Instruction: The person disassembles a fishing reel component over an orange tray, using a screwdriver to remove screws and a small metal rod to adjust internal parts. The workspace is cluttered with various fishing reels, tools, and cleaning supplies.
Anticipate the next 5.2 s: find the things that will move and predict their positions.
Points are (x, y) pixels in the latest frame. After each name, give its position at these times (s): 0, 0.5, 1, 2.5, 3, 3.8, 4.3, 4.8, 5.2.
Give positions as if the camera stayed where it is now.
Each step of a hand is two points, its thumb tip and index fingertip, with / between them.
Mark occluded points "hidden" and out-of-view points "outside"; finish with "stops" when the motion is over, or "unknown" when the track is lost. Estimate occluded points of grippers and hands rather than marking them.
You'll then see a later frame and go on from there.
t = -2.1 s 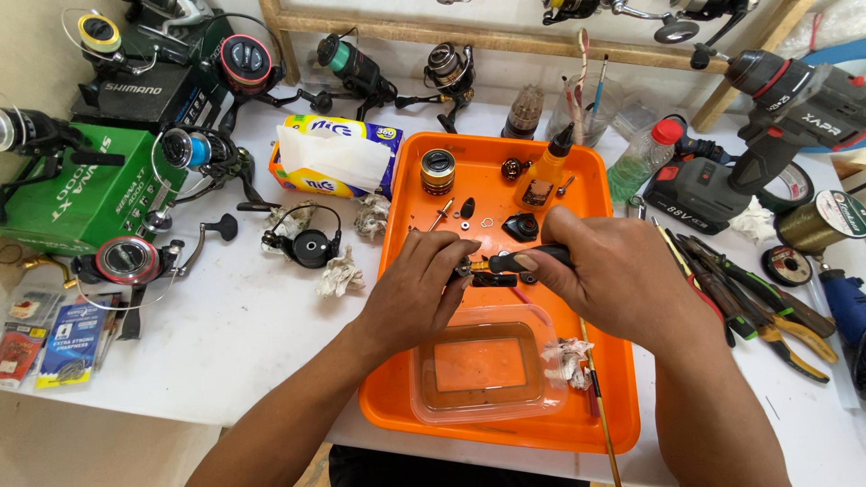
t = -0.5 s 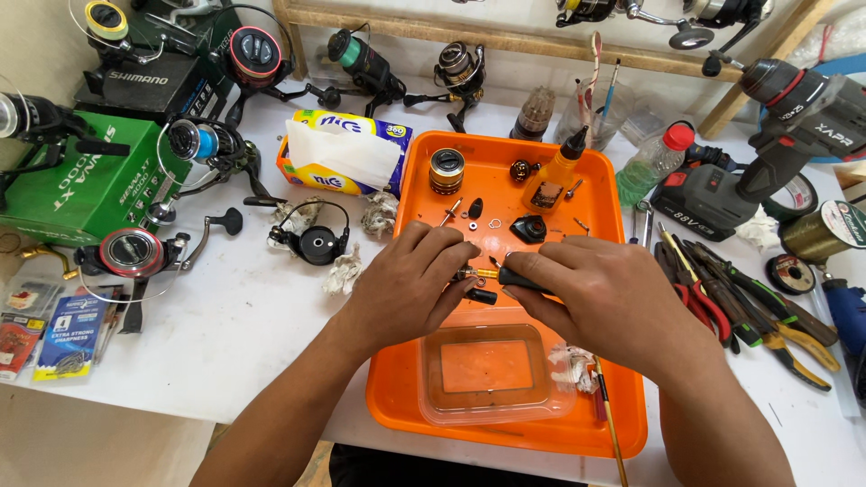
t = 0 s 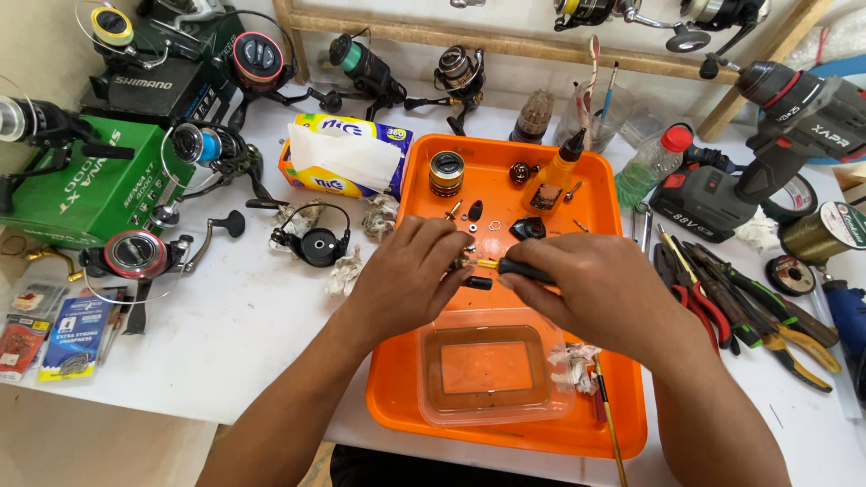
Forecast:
black fishing reel body: (460, 265) (406, 215) (406, 219) (416, 229) (417, 229) (422, 233) (418, 231) (399, 220) (392, 218)
black-handled screwdriver: (511, 268) (604, 237) (588, 304) (555, 309) stops
long wooden paintbrush: (605, 396) (605, 396) (605, 396) (605, 396) (605, 396) (605, 396) (636, 416) (528, 373) (485, 367)
left hand: (474, 266)/(467, 242) (422, 215)/(412, 189) (418, 210)/(410, 189) (432, 226)/(422, 201) (433, 230)/(424, 199) (438, 230)/(433, 209) (434, 228)/(429, 206) (414, 214)/(408, 192) (406, 210)/(400, 188)
right hand: (508, 279)/(515, 267) (598, 252)/(607, 238) (584, 316)/(579, 309) (549, 319)/(557, 306) (550, 321)/(566, 316) (609, 365)/(625, 375) (600, 381)/(634, 408) (497, 353)/(513, 354) (457, 347)/(482, 348)

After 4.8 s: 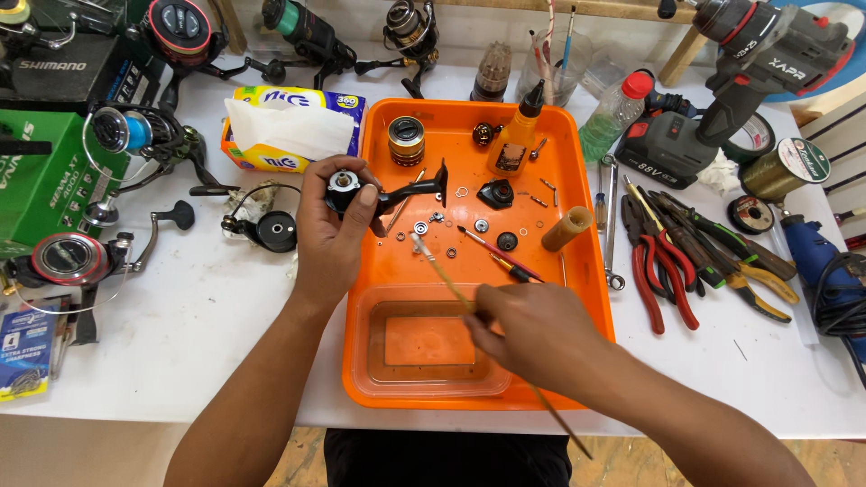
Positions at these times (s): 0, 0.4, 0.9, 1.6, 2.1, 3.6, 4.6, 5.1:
black fishing reel body: (353, 196) (346, 194) (366, 206) (392, 223) (404, 236) (414, 268) (418, 277) (416, 275)
long wooden paintbrush: (498, 341) (456, 339) stops
thin red-handled screwdriver: (564, 276) (564, 276) (564, 276) (563, 313) (637, 323) (513, 242) (510, 251) (509, 252)
left hand: (368, 188)/(360, 166) (359, 185)/(351, 161) (384, 201)/(373, 174) (415, 222)/(399, 198) (439, 244)/(415, 221) (447, 262)/(435, 249) (445, 265)/(430, 261) (445, 267)/(432, 260)
right hand: (470, 322)/(487, 322) (431, 321)/(456, 319) (570, 329)/(587, 326) (563, 340)/(585, 346) (639, 323)/(643, 321) (533, 239)/(531, 238) (539, 243)/(535, 244) (537, 247)/(531, 244)

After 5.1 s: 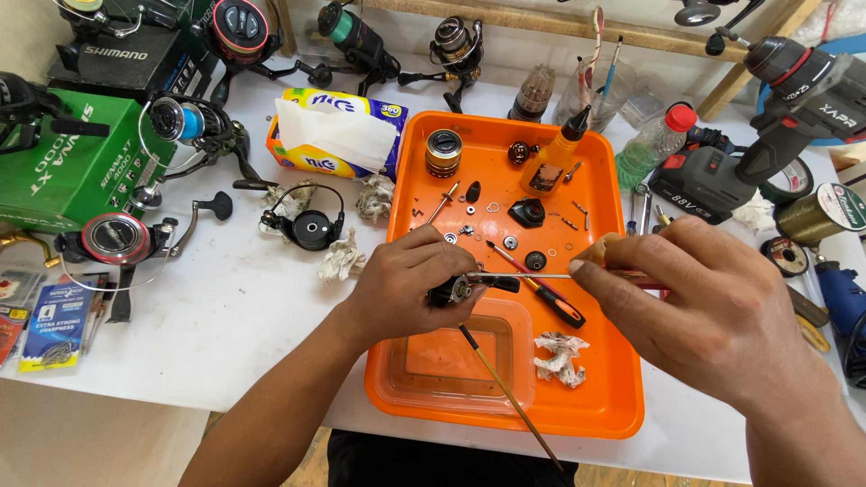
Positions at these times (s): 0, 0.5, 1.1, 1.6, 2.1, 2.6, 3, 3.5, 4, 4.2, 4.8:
thin red-handled screwdriver: (572, 276) (563, 279) (552, 292) (549, 293) (551, 286) (546, 300) (542, 302) (539, 307) (542, 307) (545, 300) (561, 296)
left hand: (483, 282)/(472, 274) (479, 282)/(468, 275) (470, 280)/(454, 280) (464, 276)/(451, 283) (465, 272)/(452, 277) (461, 278)/(455, 276) (460, 279)/(454, 277) (456, 286)/(452, 283) (457, 277)/(452, 280) (470, 272)/(452, 278) (474, 274)/(457, 272)
right hand: (586, 272)/(581, 269) (591, 274)/(583, 271) (554, 289)/(562, 300) (593, 287)/(561, 289) (558, 289)/(569, 284) (573, 294)/(550, 288) (574, 296)/(545, 287) (564, 294)/(544, 297) (578, 310)/(551, 299) (566, 306)/(547, 291) (575, 290)/(570, 283)

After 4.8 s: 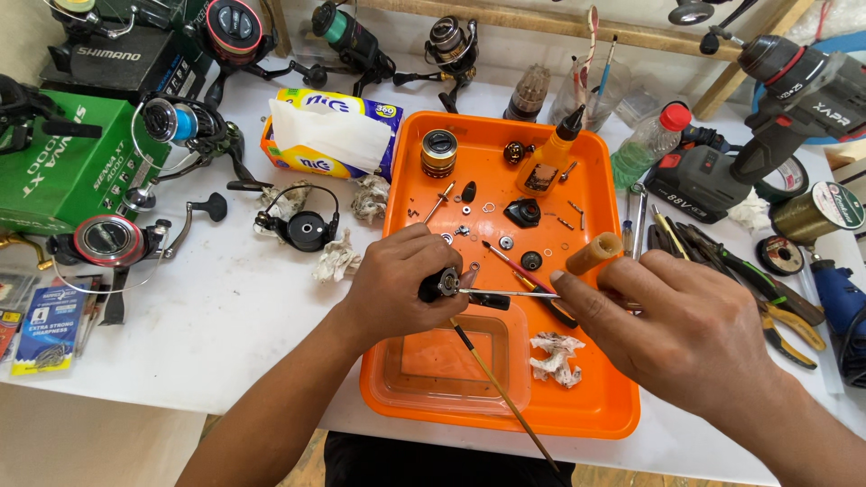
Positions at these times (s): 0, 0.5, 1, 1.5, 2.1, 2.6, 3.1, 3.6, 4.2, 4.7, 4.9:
black fishing reel body: (444, 284) (443, 284) (445, 288) (447, 288) (453, 290) (437, 258) (466, 289) (468, 301) stops
thin red-handled screwdriver: (555, 296) (552, 295) (552, 300) (547, 307) (555, 307) (621, 288) (593, 384) stops
left hand: (469, 274)/(452, 273) (469, 278)/(461, 273) (469, 281)/(460, 280) (461, 282)/(456, 277) (461, 288)/(463, 278) (466, 268)/(452, 251) (499, 321)/(480, 269) (500, 337)/(490, 273) stops
right hand: (569, 291)/(565, 284) (575, 282)/(560, 274) (570, 290)/(561, 278) (561, 293)/(559, 291) (582, 303)/(566, 298) (632, 308)/(629, 286) (597, 316)/(603, 310) (511, 304)/(511, 300) (519, 305)/(518, 311) stops

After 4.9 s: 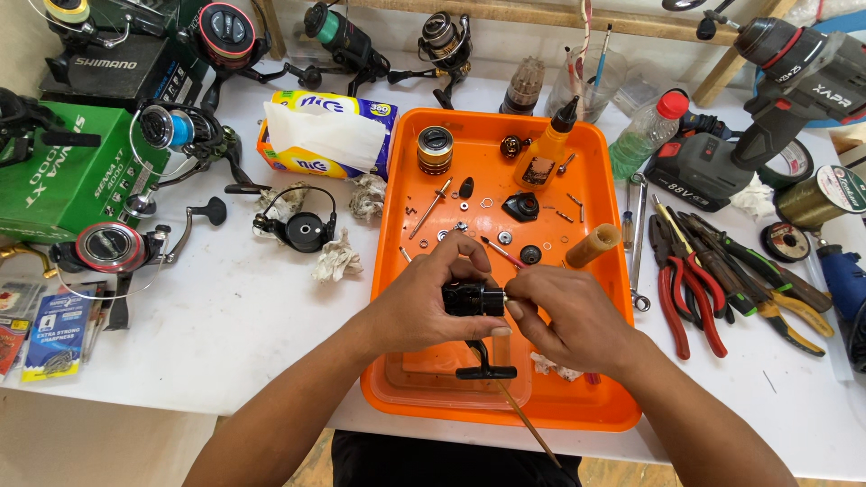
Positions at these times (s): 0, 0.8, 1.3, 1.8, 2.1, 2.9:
right hand: (513, 301)/(510, 307) (514, 306)/(510, 305) (514, 299)/(517, 312) (512, 309)/(516, 304) (506, 327)/(515, 309) (497, 314)/(515, 312)

